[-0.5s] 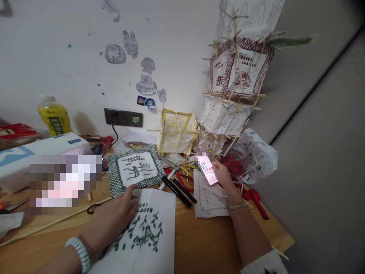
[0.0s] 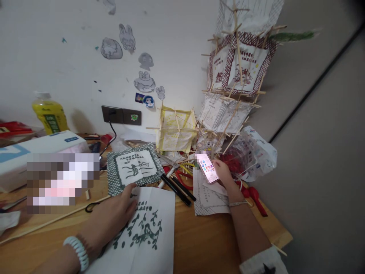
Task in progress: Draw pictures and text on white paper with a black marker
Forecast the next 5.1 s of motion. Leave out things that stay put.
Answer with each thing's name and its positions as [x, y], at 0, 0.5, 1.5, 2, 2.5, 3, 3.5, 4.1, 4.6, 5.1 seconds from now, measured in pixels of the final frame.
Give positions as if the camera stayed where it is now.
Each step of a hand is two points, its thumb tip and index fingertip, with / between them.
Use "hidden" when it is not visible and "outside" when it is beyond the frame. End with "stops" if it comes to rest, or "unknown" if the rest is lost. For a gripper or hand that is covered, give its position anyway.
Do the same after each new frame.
left hand: [135, 198]/[135, 189] [134, 197]/[135, 190] [135, 198]/[135, 189] [135, 199]/[136, 190] [136, 199]/[137, 190] [131, 197]/[133, 190] [126, 195]/[125, 202] stops

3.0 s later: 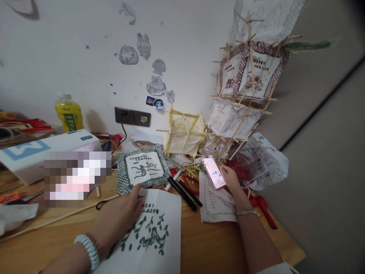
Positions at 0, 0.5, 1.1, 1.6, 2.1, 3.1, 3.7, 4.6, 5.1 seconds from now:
left hand: [140, 197]/[140, 190] [134, 195]/[133, 202] stops
right hand: [220, 169]/[215, 170] [219, 169]/[215, 168] [217, 170]/[214, 171] [216, 170]/[214, 169] [220, 169]/[216, 170] [214, 172]/[213, 167] [217, 171]/[214, 168] [212, 171]/[213, 168] [208, 174]/[214, 167]

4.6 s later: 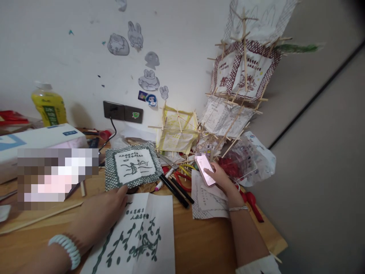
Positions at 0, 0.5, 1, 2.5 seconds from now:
black marker: [174, 191] [174, 191] [174, 191] [159, 199]
left hand: [124, 197]/[123, 203] [124, 196]/[122, 202] [123, 198]/[123, 202] [136, 195]/[139, 202]

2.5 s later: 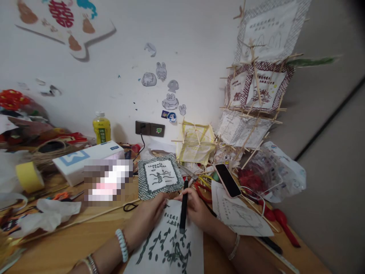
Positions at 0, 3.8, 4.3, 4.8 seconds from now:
white paper with green leaf drawing: [168, 240] [179, 219] [179, 219] hidden
black marker: [184, 207] [193, 200] [197, 196] [205, 193]
right hand: [183, 209]/[181, 196] [181, 198]/[180, 196] [190, 188]/[181, 192] [200, 182]/[188, 185]

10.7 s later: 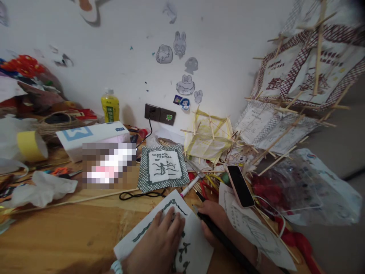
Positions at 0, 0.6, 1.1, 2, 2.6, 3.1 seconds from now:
white paper with green leaf drawing: [167, 240] [165, 226] [166, 225] [159, 206] [163, 218] [158, 224]
black marker: [225, 241] [215, 227] [211, 219] [209, 207] [202, 227] [219, 232]
left hand: outside/[184, 222] [174, 222]/[172, 217] [157, 190]/[155, 197] [150, 175]/[143, 183] [154, 194]/[161, 189] [176, 261]/[186, 246]
right hand: [200, 219]/[199, 222] [202, 202]/[195, 195] [202, 196]/[194, 191] [199, 192]/[195, 184] [189, 217]/[183, 203] [195, 222]/[185, 201]

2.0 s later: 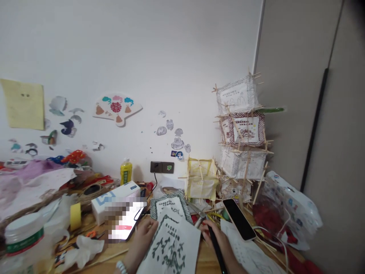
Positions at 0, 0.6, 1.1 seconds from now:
white paper with green leaf drawing: [171, 248] [176, 263] [173, 271]
black marker: [217, 247] [212, 270] [223, 266]
left hand: [162, 219]/[157, 230] [167, 239]/[171, 234] outside
right hand: [205, 233]/[200, 225] [199, 261]/[192, 247] [201, 259]/[193, 242]

